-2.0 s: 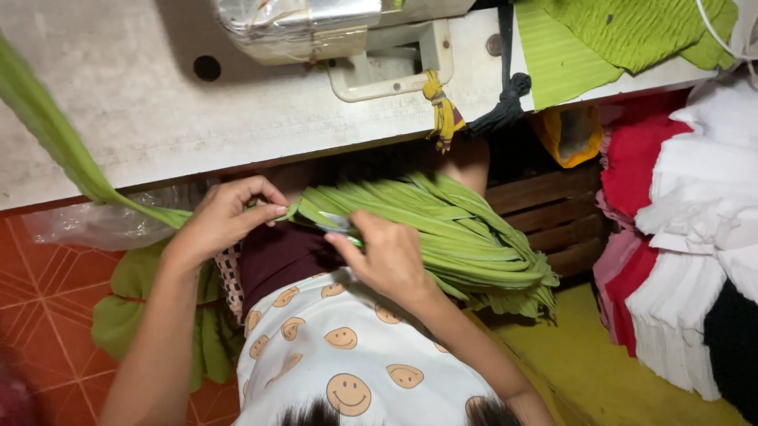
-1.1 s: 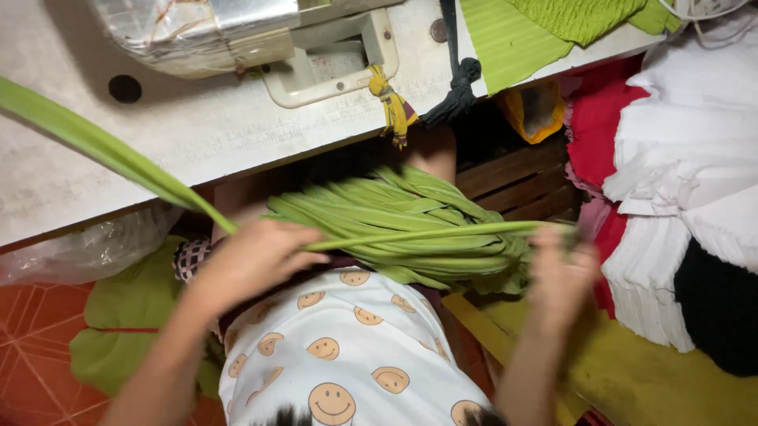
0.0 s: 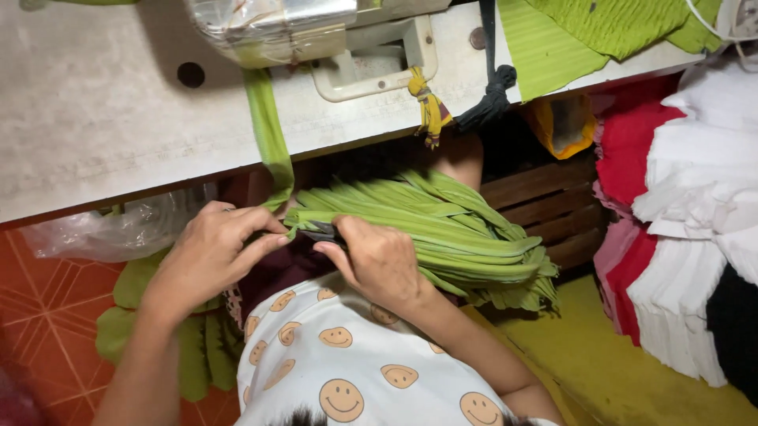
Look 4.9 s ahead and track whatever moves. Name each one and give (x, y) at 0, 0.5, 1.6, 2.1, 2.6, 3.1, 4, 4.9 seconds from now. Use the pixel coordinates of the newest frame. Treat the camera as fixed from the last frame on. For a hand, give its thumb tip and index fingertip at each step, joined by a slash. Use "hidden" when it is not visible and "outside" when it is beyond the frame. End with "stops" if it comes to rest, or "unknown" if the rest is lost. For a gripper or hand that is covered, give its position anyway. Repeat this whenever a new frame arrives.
green-handled thread snips: (324, 234) (363, 238) (572, 283) (399, 240) (315, 220) (590, 248) (585, 286) (377, 234)
long green fabric strip: (278, 172) (281, 182) (272, 218) (129, 201) (122, 186) (316, 208) (148, 200) (176, 180)
left hand: (283, 241)/(276, 240) (321, 247)/(330, 237) (252, 213)/(230, 210) (264, 227)/(269, 227) (279, 232)/(279, 240) (321, 224)/(326, 207) (259, 216)/(268, 212) (333, 242)/(343, 207)
right hand: (317, 248)/(342, 234) (337, 249)/(342, 218) (562, 270)/(571, 277) (393, 242)/(401, 226) (314, 231)/(330, 227) (557, 233)/(557, 248) (565, 263)/(592, 276) (350, 253)/(357, 217)

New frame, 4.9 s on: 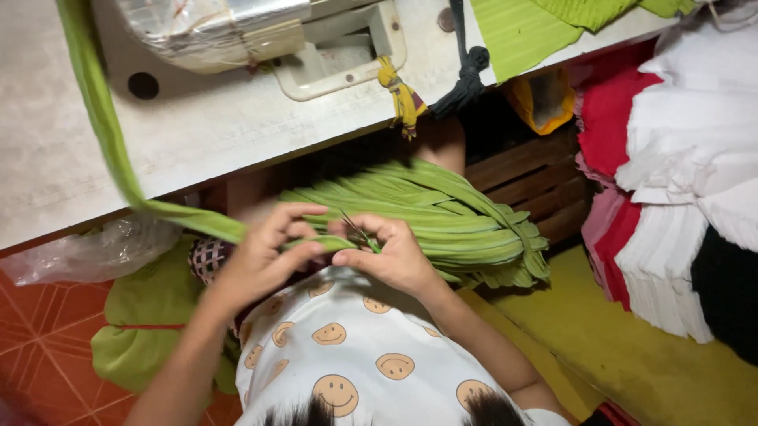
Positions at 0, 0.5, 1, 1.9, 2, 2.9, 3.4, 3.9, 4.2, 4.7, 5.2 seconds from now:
green-handled thread snips: (361, 234) (646, 284) (580, 268) (346, 220) (362, 232) (576, 264) (304, 228) (319, 213) (413, 229) (598, 273) (569, 267)
long green fabric strip: (142, 201) (262, 212) (96, 227) (91, 222) (115, 211) (210, 218) (234, 213) (244, 222) (346, 241) (389, 230) (313, 235)
left hand: (316, 248)/(323, 210) (228, 223)/(252, 203) (231, 211)/(207, 216) (276, 245)/(280, 253) (301, 249)/(305, 258) (233, 227)/(207, 230) (250, 221)/(250, 207) (266, 231)/(264, 225) (346, 261)/(338, 235) (144, 220)/(207, 223) (195, 256)/(193, 252)
right hand: (335, 256)/(339, 218) (635, 269)/(630, 274) (564, 254)/(591, 258) (328, 233)/(340, 213) (327, 251)/(334, 221) (562, 247)/(596, 254) (297, 249)/(318, 224) (308, 228)/(322, 211) (383, 237)/(389, 233) (593, 264)/(593, 280) (562, 254)/(579, 263)

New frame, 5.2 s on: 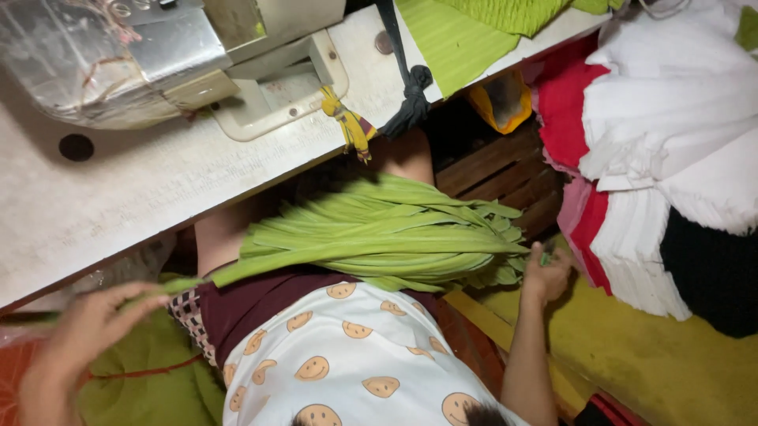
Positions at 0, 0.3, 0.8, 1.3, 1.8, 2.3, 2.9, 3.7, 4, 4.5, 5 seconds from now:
green-handled thread snips: (546, 256) (469, 228) (250, 281) (240, 284) (351, 234) (618, 265) (523, 227) (288, 230) (379, 235) (592, 252) (487, 219)
long green fabric strip: (284, 258) (177, 313) (3, 346) (156, 336) (121, 326) (264, 273) (41, 271) outside (151, 208) (215, 259) (53, 221)
left hand: (158, 298)/(158, 293) (146, 337)/(144, 314) (189, 304)/(179, 307) (162, 355)/(164, 338) unknown
right hand: (537, 244)/(555, 251) (450, 220)/(455, 213) (234, 296)/(280, 286) (213, 316)/(220, 312) (320, 257)/(326, 245) (599, 254)/(597, 254) (516, 219)/(521, 212) (272, 247)/(282, 223) (366, 245)/(369, 237) (583, 240)/(575, 248) (472, 218)/(485, 209)

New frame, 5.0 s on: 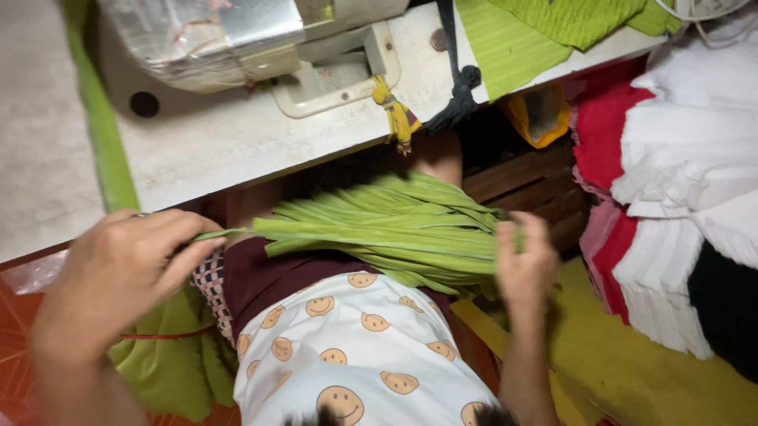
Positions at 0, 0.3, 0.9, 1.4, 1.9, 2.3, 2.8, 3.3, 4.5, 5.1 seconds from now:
green-handled thread snips: (515, 233) (286, 241) (287, 247) (428, 261) (605, 285) (509, 237) (292, 229) (304, 233) (549, 245) (311, 248)
long green fabric strip: (116, 178) (132, 178) (149, 181) (219, 183) (225, 236) (133, 168) (148, 166) (164, 166) (85, 187) (116, 189)
left hand: (218, 247)/(211, 236) (241, 258)/(222, 253) (262, 267)/(245, 267) (327, 283)/(344, 256) (180, 251)/(184, 233) (218, 246)/(225, 232) (252, 250)/(235, 251) (270, 265)/(258, 265) (228, 240)/(225, 232) (266, 256)/(253, 251)
right hand: (501, 230)/(514, 223) (279, 258)/(315, 252) (283, 260)/(315, 260) (411, 261)/(414, 264) (593, 269)/(584, 287) (504, 234)/(507, 225) (285, 238)/(323, 243) (303, 240)/(324, 239) (524, 233)/(554, 228) (303, 258)/(333, 258)

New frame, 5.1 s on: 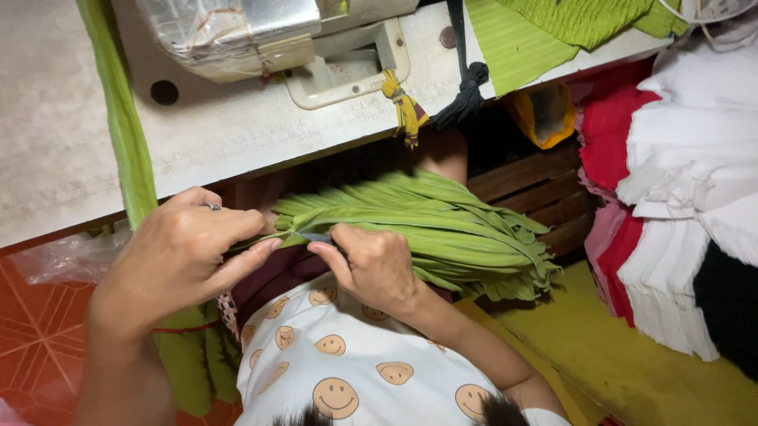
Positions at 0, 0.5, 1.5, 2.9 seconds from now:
green-handled thread snips: (319, 238) (329, 242) (650, 290) (333, 233)
long green fabric strip: (134, 172) (164, 173) (308, 252) (184, 180)
left hand: (275, 243)/(262, 238) (299, 243)/(263, 252) (162, 251)/(173, 244) (279, 290)/(276, 279)
right hand: (311, 247)/(340, 249) (317, 249)/(345, 248) (637, 281)/(639, 280) (316, 241)/(342, 233)

